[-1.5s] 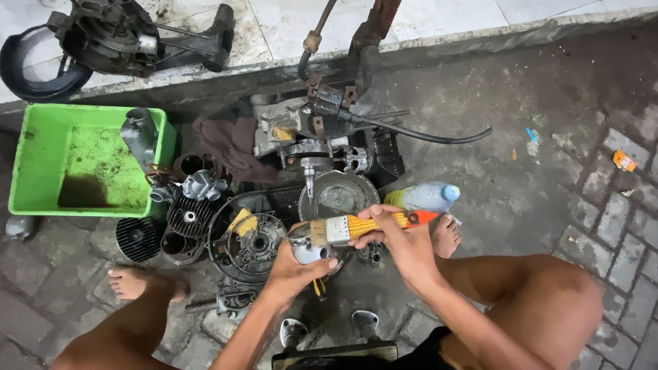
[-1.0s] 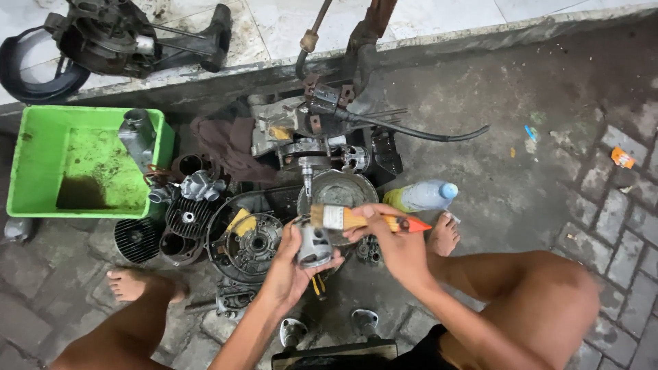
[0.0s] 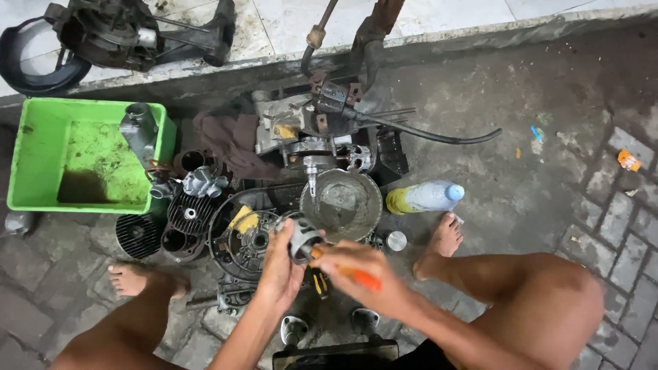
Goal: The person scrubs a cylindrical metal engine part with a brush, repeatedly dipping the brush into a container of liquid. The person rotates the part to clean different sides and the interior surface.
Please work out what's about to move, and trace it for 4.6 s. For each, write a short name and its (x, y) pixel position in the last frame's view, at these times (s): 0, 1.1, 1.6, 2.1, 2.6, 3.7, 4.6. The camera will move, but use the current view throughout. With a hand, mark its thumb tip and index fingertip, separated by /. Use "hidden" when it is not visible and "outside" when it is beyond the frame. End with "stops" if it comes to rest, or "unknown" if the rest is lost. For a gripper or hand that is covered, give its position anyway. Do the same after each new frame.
silver metal piston: (300, 236) (297, 238) (293, 250) (302, 249) (306, 255) (310, 256) (304, 245)
left hand: (289, 222)/(306, 222) (276, 225)/(297, 222) (286, 225)/(297, 228) (292, 228)/(304, 226) (298, 228)/(311, 228) (301, 229)/(319, 233) (291, 232)/(303, 235)
right hand: (325, 271)/(316, 263) (328, 251)/(319, 245) (317, 285)/(309, 270) (319, 272)/(308, 266) (327, 269)/(314, 257) (329, 263)/(319, 252) (353, 276)/(323, 274)

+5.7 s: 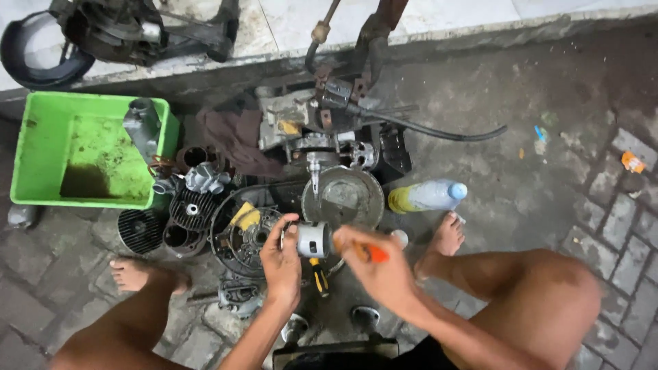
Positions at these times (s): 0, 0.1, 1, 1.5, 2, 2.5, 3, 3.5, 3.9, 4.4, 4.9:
yellow paintbrush with orange tip: (355, 248) (357, 244) (354, 250) (361, 249) (365, 242) (362, 245) (358, 244) (362, 234) (360, 238) stops
left hand: (293, 226)/(298, 221) (292, 228)/(298, 220) (288, 231)/(302, 235) (302, 224)/(320, 240) (299, 223)/(314, 225) (294, 215)/(313, 236) (296, 219)/(319, 243) (294, 222)/(324, 233) (293, 224)/(319, 220) (287, 224)/(306, 220) (287, 225)/(312, 217)
right hand: (339, 249)/(334, 250) (348, 250)/(337, 240) (340, 251)/(331, 237) (347, 249)/(331, 240) (352, 237)/(340, 232) (347, 247)/(336, 235) (346, 253)/(333, 234) (357, 228)/(345, 223) (353, 231)/(342, 231) stops

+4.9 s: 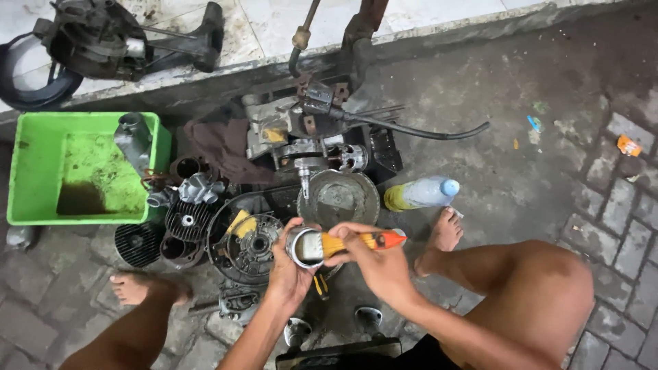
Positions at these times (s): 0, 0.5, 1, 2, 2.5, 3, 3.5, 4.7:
silver metal piston: (305, 247) (302, 246) (300, 249) (295, 241) stops
yellow paintbrush with orange tip: (352, 243) (348, 246) (347, 246) (346, 253) (345, 256) (348, 251) (350, 250) (346, 257)
left hand: (278, 231)/(302, 222) (279, 230)/(300, 222) (277, 229)/(299, 224) (285, 229)/(286, 219) (278, 228)/(281, 221) (280, 228)/(281, 219) (281, 230)/(281, 219) (275, 235)/(285, 223)
right hand: (341, 234)/(330, 232) (335, 242)/(325, 242) (336, 241)/(325, 236) (332, 247)/(320, 246) (334, 253)/(321, 243) (339, 248)/(322, 241) (341, 242)/(329, 238) (331, 258)/(322, 243)

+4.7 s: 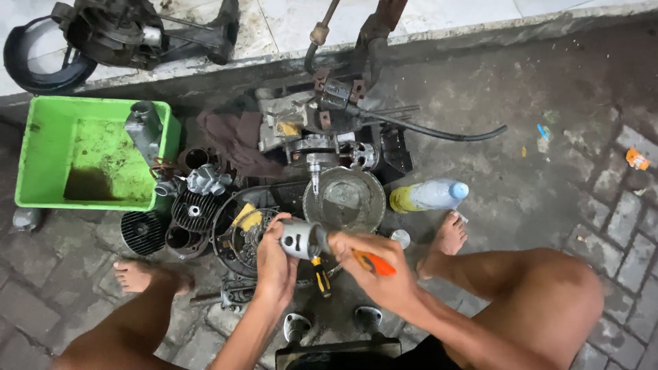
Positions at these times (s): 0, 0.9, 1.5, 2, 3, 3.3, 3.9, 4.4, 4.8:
silver metal piston: (299, 238) (295, 243) (298, 245) (304, 251) (304, 243) (312, 246) (300, 240) (309, 258) (311, 264)
yellow paintbrush with orange tip: (354, 254) (352, 250) (349, 269) (346, 261) (365, 233) (366, 231) (375, 223) (356, 236) (357, 238)
left hand: (280, 230)/(291, 218) (276, 231)/(289, 220) (281, 228)/(304, 238) (292, 232)/(310, 253) (290, 229)/(305, 225) (292, 233)/(305, 227) (282, 226)/(277, 224) (272, 234)/(289, 224) (254, 243)/(296, 224)
right hand: (339, 255)/(330, 239) (342, 248)/(330, 241) (329, 265)/(324, 263) (333, 262)/(322, 249) (365, 220)/(350, 223) (360, 222)/(348, 224) (369, 216)/(360, 207) (352, 226)/(340, 223) (354, 232)/(341, 228)

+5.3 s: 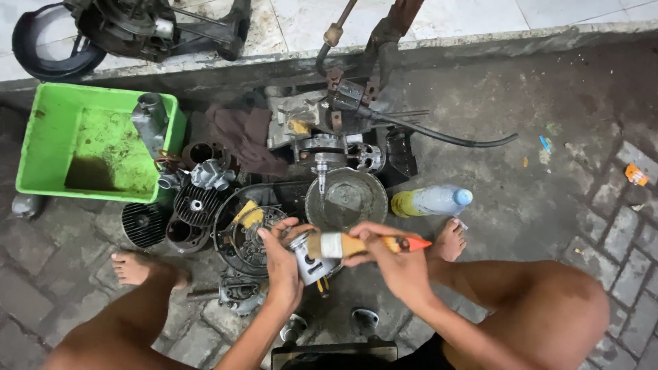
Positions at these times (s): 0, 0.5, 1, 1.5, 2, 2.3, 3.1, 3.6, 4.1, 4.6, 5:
silver metal piston: (311, 258) (326, 250) (325, 256) (318, 250) (322, 252) (318, 249) (322, 252) (319, 246) (327, 254) (324, 256) (314, 250)
yellow paintbrush with orange tip: (367, 245) (378, 226) (375, 236) (370, 247) (376, 240) (372, 246) (371, 245) (372, 229) (371, 239) stops
left hand: (262, 231)/(295, 222) (331, 257)/(322, 226) (333, 265)/(320, 230) (320, 268)/(314, 226) (317, 274)/(314, 228) (314, 269)/(318, 228) (317, 273)/(323, 232) (344, 261)/(324, 228) (349, 275)/(337, 232) (341, 277)/(327, 239) (335, 268)/(311, 235)
right hand: (364, 238)/(352, 234) (376, 216)/(363, 211) (374, 224)/(357, 224) (371, 233)/(353, 235) (379, 231)/(360, 228) (370, 233)/(354, 236) (371, 232)/(354, 235) (374, 217)/(354, 221) (367, 226)/(353, 233) (376, 224)/(359, 233) (372, 224)/(354, 228)

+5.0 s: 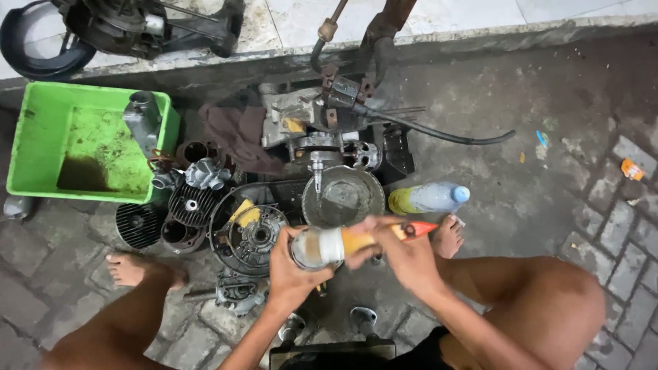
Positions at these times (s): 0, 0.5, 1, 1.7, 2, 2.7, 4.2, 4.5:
silver metal piston: (311, 250) (304, 248) (305, 250) (311, 248) (311, 246) (290, 238) (281, 241) (282, 235)
yellow paintbrush with orange tip: (368, 237) (377, 233) (371, 240) (367, 244) (367, 241) (355, 235) (350, 231) (354, 228)
left hand: (331, 268)/(307, 235) (330, 263)/(303, 235) (329, 265)/(300, 236) (325, 262)/(306, 218) (329, 259)/(309, 228) (278, 240)/(299, 229) (270, 226)/(286, 221) (261, 227)/(285, 213)
right hand: (368, 224)/(350, 228) (376, 216)/(356, 225) (371, 223)/(352, 234) (362, 235)/(346, 239) (363, 232)/(348, 235) (358, 222)/(340, 227) (354, 221)/(335, 224) (357, 216)/(338, 219)

